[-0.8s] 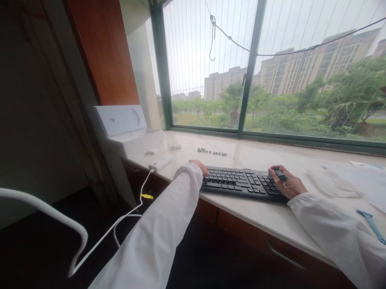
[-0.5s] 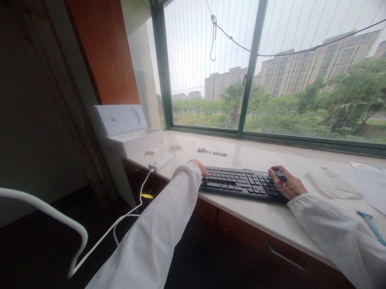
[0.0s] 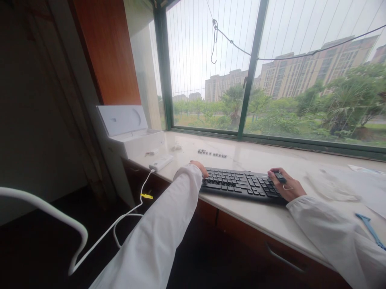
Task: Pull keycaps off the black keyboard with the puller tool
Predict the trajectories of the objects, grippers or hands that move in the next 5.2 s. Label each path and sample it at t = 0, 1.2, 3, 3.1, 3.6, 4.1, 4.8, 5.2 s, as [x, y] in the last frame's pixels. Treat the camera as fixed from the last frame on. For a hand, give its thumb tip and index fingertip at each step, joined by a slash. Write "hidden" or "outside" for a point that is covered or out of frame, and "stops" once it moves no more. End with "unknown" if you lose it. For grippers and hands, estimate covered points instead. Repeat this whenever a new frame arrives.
dark gray keycap puller tool: [280, 177] [279, 177] [283, 173] [270, 173] [208, 159] [203, 162] stops
left hand: [212, 170]/[208, 168] [202, 171]/[197, 169] [195, 184]/[200, 177] [200, 197]/[207, 187] [208, 207]/[210, 189] stops
right hand: [268, 172]/[270, 173] [268, 173]/[270, 174] [264, 166]/[263, 163] [251, 167]/[248, 167] [196, 167]/[205, 169] [194, 171]/[208, 172] stops

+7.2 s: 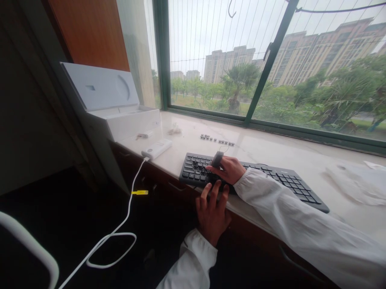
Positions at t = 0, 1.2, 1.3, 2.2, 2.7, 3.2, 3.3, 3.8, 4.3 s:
dark gray keycap puller tool: [217, 160] [217, 158] [217, 159] [218, 160] [220, 159] [216, 160] [216, 159] [218, 159] [227, 149]
right hand: [208, 168]/[216, 169] [208, 166]/[216, 168] [207, 167]/[215, 168] [209, 167]/[216, 169] [209, 168]/[215, 168] [208, 169]/[215, 169] [208, 169]/[215, 168] [209, 168]/[216, 167] [216, 152]/[215, 151]

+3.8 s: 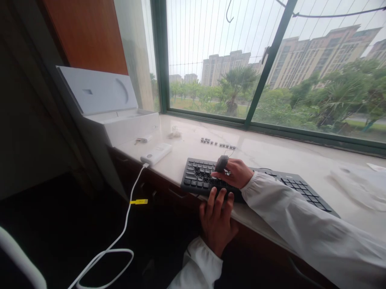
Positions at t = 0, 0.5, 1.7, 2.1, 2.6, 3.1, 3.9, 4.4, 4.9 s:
dark gray keycap puller tool: [221, 165] [230, 154] [230, 160] [225, 158] [217, 159] [220, 160] [219, 163] [223, 159] [225, 158]
right hand: [212, 174]/[219, 174] [219, 158]/[218, 157] [220, 168]/[218, 168] [219, 169]/[220, 169] [210, 171]/[218, 170] [211, 170]/[220, 169] [211, 172]/[218, 170] [214, 166]/[222, 168] [217, 163]/[217, 167]

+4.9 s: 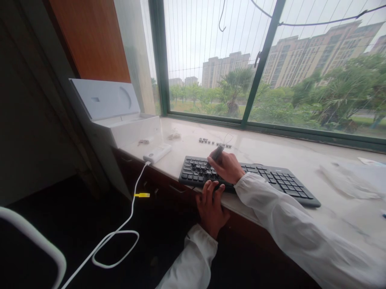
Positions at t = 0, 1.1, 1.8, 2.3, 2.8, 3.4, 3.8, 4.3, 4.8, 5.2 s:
dark gray keycap puller tool: [217, 154] [213, 156] [213, 155] [208, 157] [212, 156] stops
right hand: [209, 159]/[210, 162] [211, 165]/[207, 165] [210, 166]/[208, 164] [208, 167]/[208, 166] [210, 167]/[210, 165] stops

